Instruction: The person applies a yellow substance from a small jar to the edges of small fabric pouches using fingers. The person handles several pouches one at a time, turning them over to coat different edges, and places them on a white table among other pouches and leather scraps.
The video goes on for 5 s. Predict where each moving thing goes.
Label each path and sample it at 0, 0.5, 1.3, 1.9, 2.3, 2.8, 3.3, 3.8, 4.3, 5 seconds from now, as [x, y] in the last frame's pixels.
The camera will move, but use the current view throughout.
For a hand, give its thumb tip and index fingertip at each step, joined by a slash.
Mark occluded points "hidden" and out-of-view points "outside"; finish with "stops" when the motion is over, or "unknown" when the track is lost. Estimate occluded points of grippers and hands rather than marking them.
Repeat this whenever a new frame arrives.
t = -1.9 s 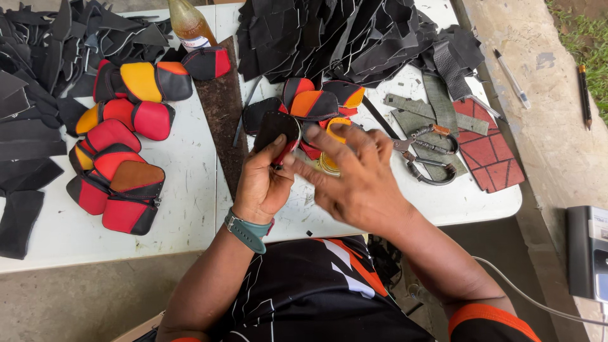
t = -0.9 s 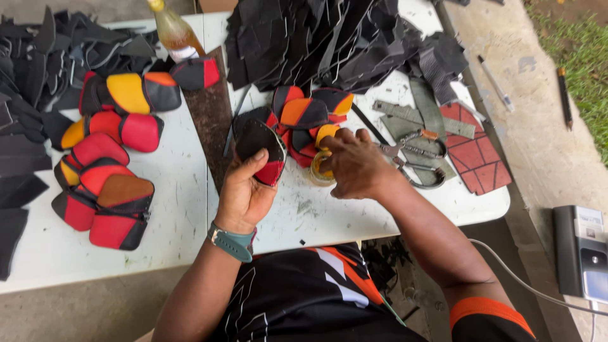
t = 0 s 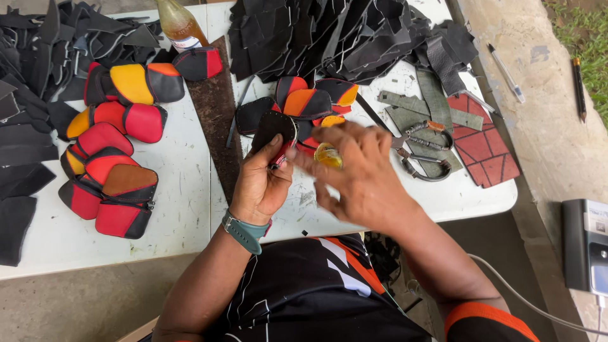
red and black leather pouch: [275, 138] [274, 156] [269, 172] [283, 191] [313, 218] [308, 213] [303, 207] [275, 182] [277, 187] [294, 196]
left hand: [275, 137]/[281, 133] [275, 161]/[281, 145] [272, 180]/[276, 169] [283, 205]/[284, 199] [311, 235]/[313, 231] [308, 234]/[307, 226] [305, 233]/[299, 222] [282, 196]/[278, 186] [281, 201]/[282, 194] [301, 220]/[297, 201]
right hand: [324, 178]/[291, 151] [330, 186]/[303, 155] [350, 192]/[331, 160] [366, 187]/[346, 171] [361, 211]/[323, 176] [352, 199]/[327, 173] [353, 195]/[327, 164] [342, 195]/[325, 173] [347, 171]/[332, 159] [337, 188]/[306, 161]

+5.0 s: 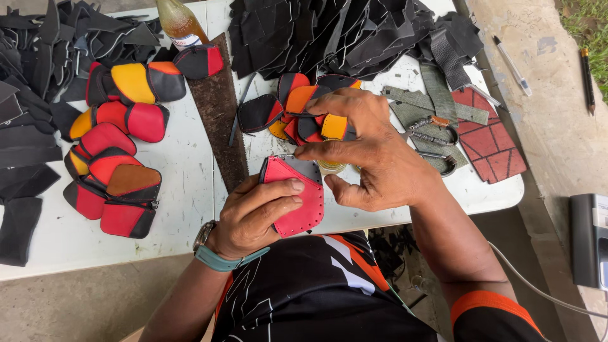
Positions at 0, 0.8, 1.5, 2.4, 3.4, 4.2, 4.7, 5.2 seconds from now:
red and black leather pouch: [294, 195] [256, 165] [262, 166] [276, 160] [255, 144] stops
left hand: [301, 218]/[296, 200] [273, 176]/[262, 169] [263, 185]/[272, 183] [281, 175]/[288, 176] [266, 159]/[271, 157] [262, 160]/[270, 154] [268, 160]/[272, 158] [253, 161]/[267, 154]
right hand: [336, 186]/[305, 160] [332, 202]/[305, 185] [344, 178]/[326, 154] [340, 186]/[319, 155] [316, 217]/[284, 179] [323, 192]/[285, 170] [331, 178]/[300, 156] [318, 208]/[296, 197]

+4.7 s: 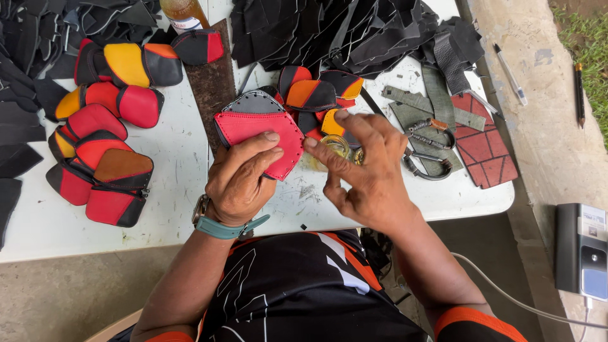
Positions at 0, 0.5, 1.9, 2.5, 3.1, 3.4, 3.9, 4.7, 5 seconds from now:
red and black leather pouch: [259, 133] [258, 132] [277, 139] [289, 195] [283, 192] [264, 175] [287, 177] [305, 185] [295, 170]
left hand: [271, 149]/[277, 147] [255, 149]/[272, 142] [286, 156]/[287, 153] [288, 184]/[293, 172] [282, 180]/[287, 170] [256, 173]/[259, 156] [280, 175]/[283, 158] [299, 179]/[301, 166] [287, 167]/[282, 154]
right hand: [334, 171]/[307, 146] [318, 201]/[298, 188] [347, 201]/[319, 157] [355, 188]/[327, 162] [342, 198]/[319, 170] [350, 178]/[330, 153] [369, 180]/[350, 165] [359, 176]/[331, 158] [360, 181]/[334, 149]

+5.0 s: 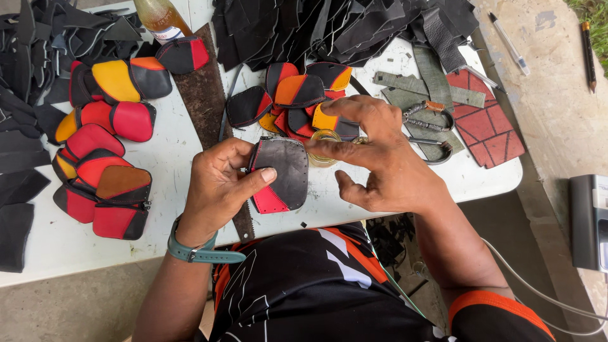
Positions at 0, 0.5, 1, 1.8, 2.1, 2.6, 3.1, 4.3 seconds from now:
red and black leather pouch: [279, 175] [267, 160] [247, 138] [245, 138] [235, 133] [235, 133] [236, 133] [241, 133]
left hand: [270, 173]/[266, 160] [260, 158]/[246, 152] [254, 152]/[233, 130] [255, 147]/[236, 130] [246, 142]/[224, 126] [246, 144]/[224, 125] [246, 141]/[224, 126] [252, 143]/[240, 128]
right hand: [344, 180]/[311, 152] [335, 185]/[298, 152] [336, 173]/[321, 149] [317, 186]/[287, 138] [314, 194]/[278, 157] [320, 184]/[273, 159] [322, 174]/[276, 152] [338, 170]/[327, 153]

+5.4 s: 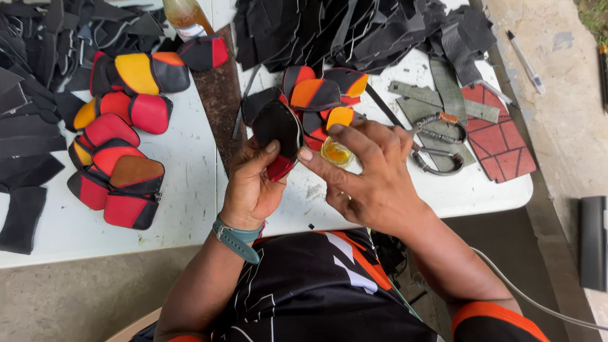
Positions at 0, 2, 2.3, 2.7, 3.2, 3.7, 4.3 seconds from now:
red and black leather pouch: [278, 138] hidden hidden [191, 44] [197, 47] [192, 43] [192, 43]
black and orange-red leather pouch: [259, 103] [259, 103] [259, 103] [259, 103] [259, 103] [259, 103] [252, 90]
left hand: [271, 143]/[276, 126] [197, 47]/[191, 47] unknown
right hand: [336, 175]/[301, 154] [403, 258]/[474, 163] [381, 246]/[465, 146] [353, 149]/[393, 91] [349, 160]/[373, 111] [351, 171]/[341, 132] [362, 167]/[333, 145]

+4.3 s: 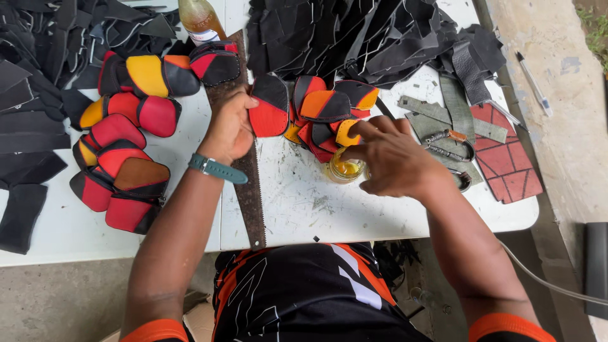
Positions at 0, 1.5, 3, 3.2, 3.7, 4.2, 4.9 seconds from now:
black and orange-red leather pouch: [269, 105] [302, 198] [271, 173] [274, 180] [294, 185] [293, 188] [289, 193]
left hand: [264, 99]/[272, 88] [304, 188]/[307, 174] [271, 165]/[271, 155] [280, 174]/[276, 164] [295, 174]/[292, 164] [295, 178]/[292, 168] [291, 179]/[289, 170]
right hand: [371, 185]/[342, 161] [335, 210]/[318, 165] [354, 193]/[342, 160] [365, 184]/[341, 171] [374, 224]/[357, 195] [343, 221]/[326, 197] [337, 227]/[316, 196]

